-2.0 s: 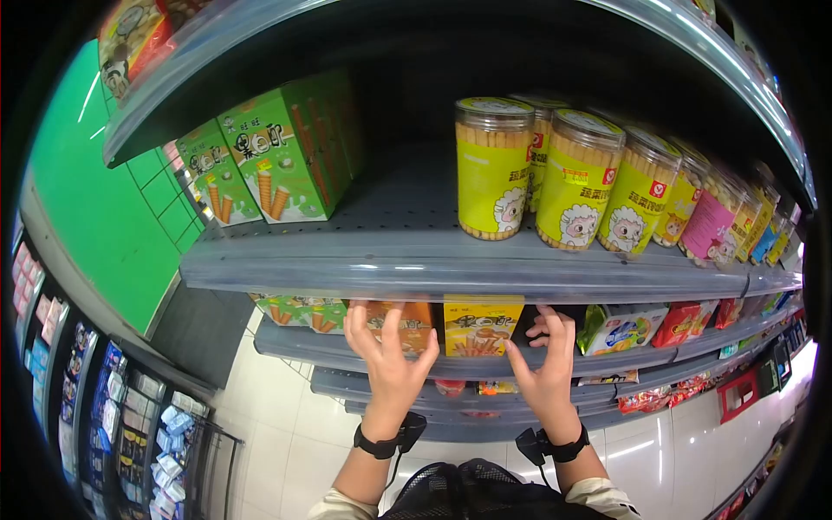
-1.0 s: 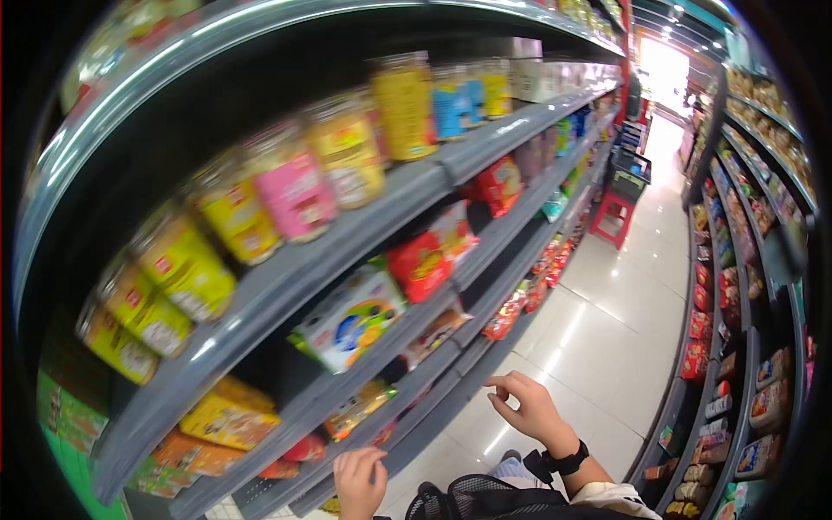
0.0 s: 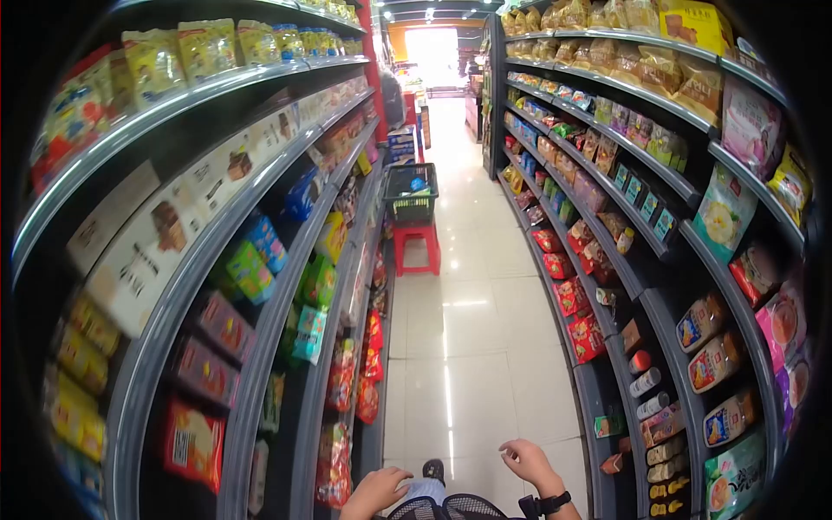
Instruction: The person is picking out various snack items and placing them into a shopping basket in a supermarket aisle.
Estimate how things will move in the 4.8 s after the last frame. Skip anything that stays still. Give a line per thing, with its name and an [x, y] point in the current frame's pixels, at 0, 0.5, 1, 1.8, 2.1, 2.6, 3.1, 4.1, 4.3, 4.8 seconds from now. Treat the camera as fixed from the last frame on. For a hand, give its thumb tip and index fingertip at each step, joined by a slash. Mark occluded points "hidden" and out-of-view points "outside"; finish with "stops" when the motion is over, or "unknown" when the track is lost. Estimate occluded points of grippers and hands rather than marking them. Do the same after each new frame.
green wafer roll box: hidden hidden [423, 195] [423, 195] [423, 195] [423, 195] [419, 193] [422, 212] [421, 210] [418, 203]
left hand: [406, 485]/[409, 474] [407, 362]/[408, 359] [427, 268]/[425, 267] [420, 208]/[418, 208] [423, 200]/[421, 202] [419, 182]/[416, 185] [403, 197]/[403, 196] [403, 207]/[405, 205] [404, 203]/[406, 205] [398, 198]/[401, 199]
right hand: [502, 455]/[500, 449] [487, 333]/[485, 330] [487, 246]/[485, 245] [457, 188]/[456, 187] [457, 185]/[455, 185] [448, 174]/[446, 175] [422, 185]/[420, 184] [420, 204]/[421, 201] [421, 202]/[420, 199] [420, 195]/[418, 193]

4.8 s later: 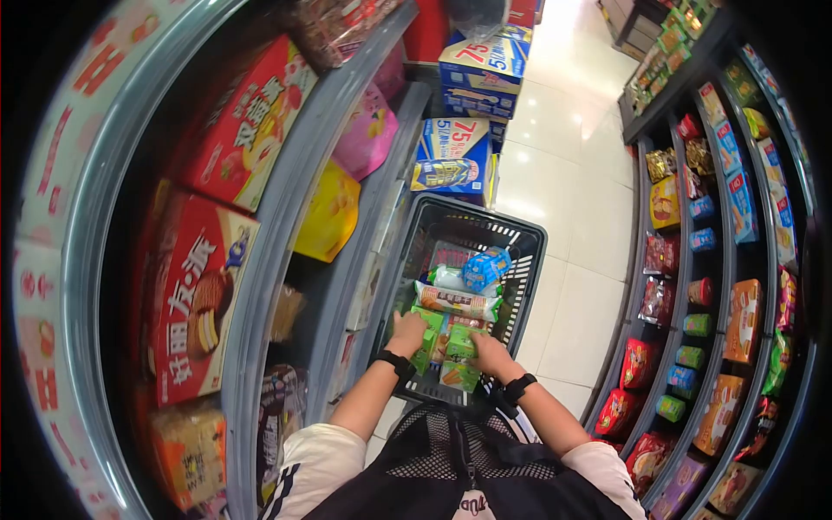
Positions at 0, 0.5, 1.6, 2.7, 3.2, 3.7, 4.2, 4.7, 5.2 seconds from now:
green wafer roll box: [421, 338] [413, 408] outside outside outside outside outside outside hidden
green wafer roll box: [460, 356] [470, 398] outside outside outside outside outside outside hidden
left hand: [416, 332]/[424, 330] [407, 428]/[391, 417] outside outside outside outside outside outside unknown
right hand: [468, 362]/[471, 337] [485, 416]/[483, 396] outside outside outside outside outside outside unknown

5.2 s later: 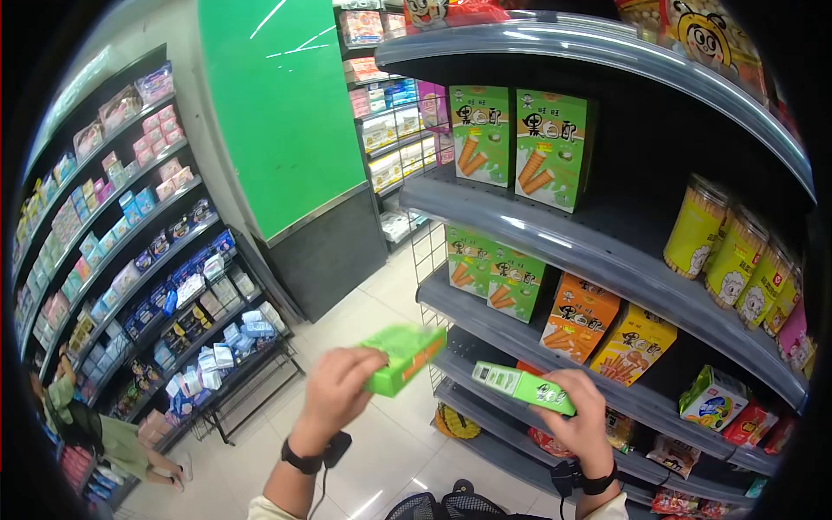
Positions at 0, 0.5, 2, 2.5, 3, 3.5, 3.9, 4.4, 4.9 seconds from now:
green wafer roll box: [403, 357] [415, 189] [478, 141] [482, 141] [478, 141] [480, 140] [480, 140] [480, 140] hidden
green wafer roll box: [523, 387] [581, 256] [560, 155] [559, 154] [562, 156] [561, 154] [561, 154] [561, 154] hidden
left hand: [373, 378]/[382, 358] [369, 200]/[371, 173] [440, 127]/[440, 119] [443, 124]/[445, 120] [440, 135]/[440, 124] [440, 156]/[430, 131] [436, 227]/[437, 209] [526, 397]/[537, 397] [646, 495]/[650, 498]
right hand: [536, 407]/[548, 378] [607, 278]/[625, 236] [549, 149]/[576, 101] [555, 157]/[575, 117] [551, 174]/[578, 146] [551, 192]/[574, 154] [580, 273]/[593, 242] [628, 478]/[633, 473] outside

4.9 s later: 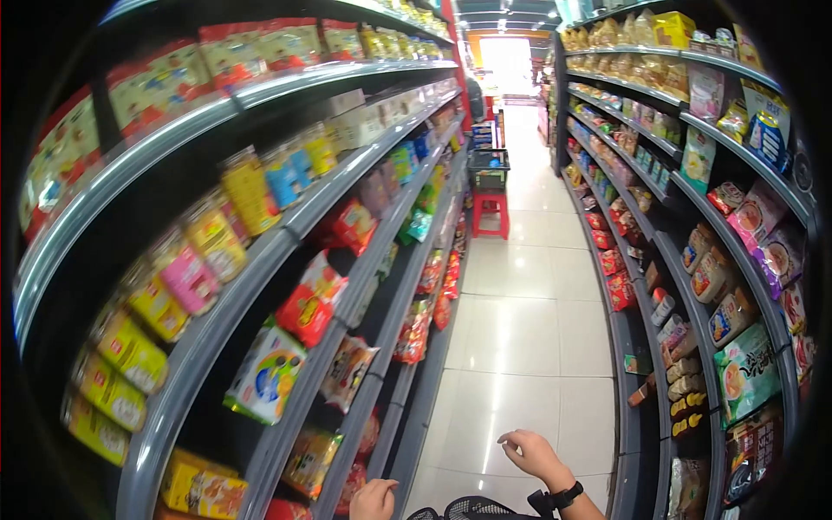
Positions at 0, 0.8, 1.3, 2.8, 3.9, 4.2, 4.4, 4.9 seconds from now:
left hand: [386, 491]/[391, 483] [460, 300]/[465, 297] [490, 250]/[490, 249] [514, 164]/[514, 165] [487, 166]/[485, 168] [485, 174]/[485, 176] stops
right hand: [506, 448]/[501, 444] [535, 303]/[533, 301] [546, 254]/[544, 253] [542, 162]/[541, 162] [498, 168]/[497, 168] [498, 177]/[498, 177] [497, 176]/[498, 175] [497, 168]/[497, 169]

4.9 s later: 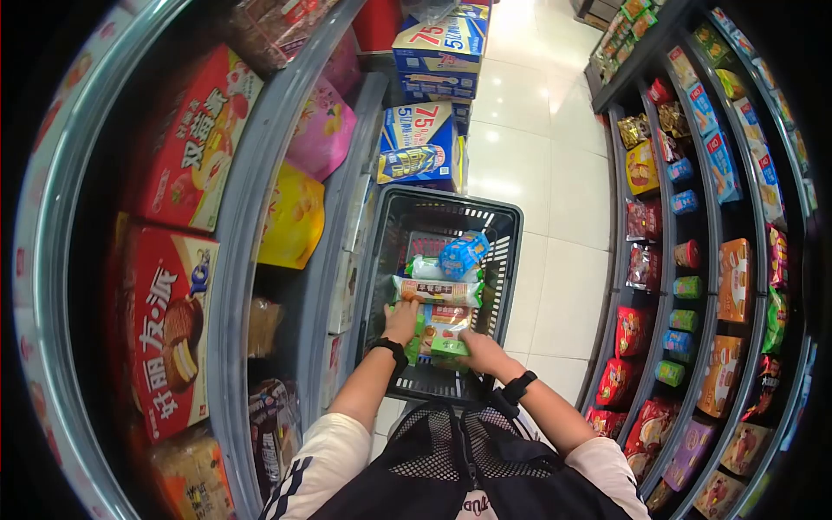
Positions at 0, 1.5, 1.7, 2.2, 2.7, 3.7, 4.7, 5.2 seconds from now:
green wafer roll box: [408, 333] outside outside outside outside outside outside outside
green wafer roll box: [450, 341] outside outside outside outside outside outside outside
left hand: [410, 320]/[414, 310] outside outside outside outside outside outside outside
right hand: [456, 360]/[458, 340] outside outside outside outside outside outside unknown

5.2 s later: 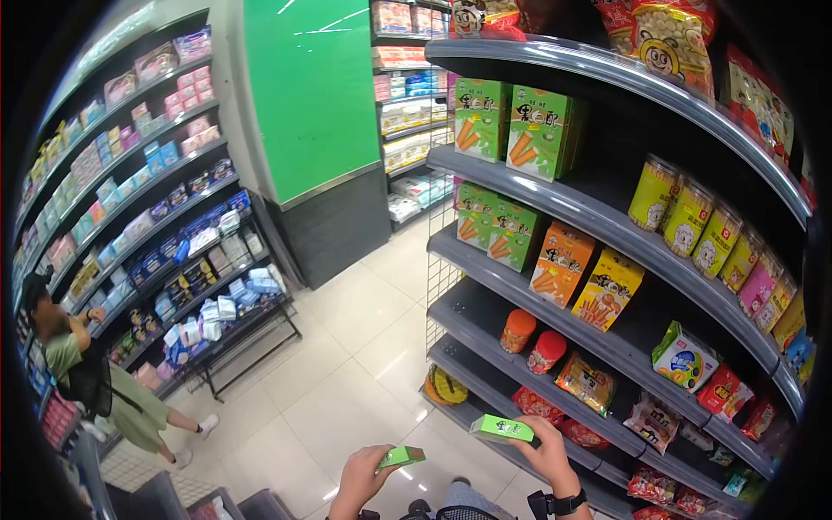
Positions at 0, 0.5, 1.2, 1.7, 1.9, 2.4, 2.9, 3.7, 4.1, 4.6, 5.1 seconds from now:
green wafer roll box: [402, 458] [435, 321] [462, 231] [475, 222] [475, 222] [478, 222] [478, 225] [476, 221] [478, 215] [478, 215] hidden
green wafer roll box: [524, 412] [519, 336] [514, 268] [513, 263] [515, 254] [518, 244] [515, 243] [513, 241] [517, 239] [517, 239] hidden
left hand: [399, 465]/[392, 449] [424, 326]/[435, 305] [450, 217]/[458, 201] [468, 206]/[478, 189] [469, 204]/[479, 188] [473, 206]/[481, 185] [490, 210]/[489, 186] [485, 212]/[486, 186] [470, 224]/[475, 210] [538, 347]/[545, 347] [617, 472]/[620, 476]

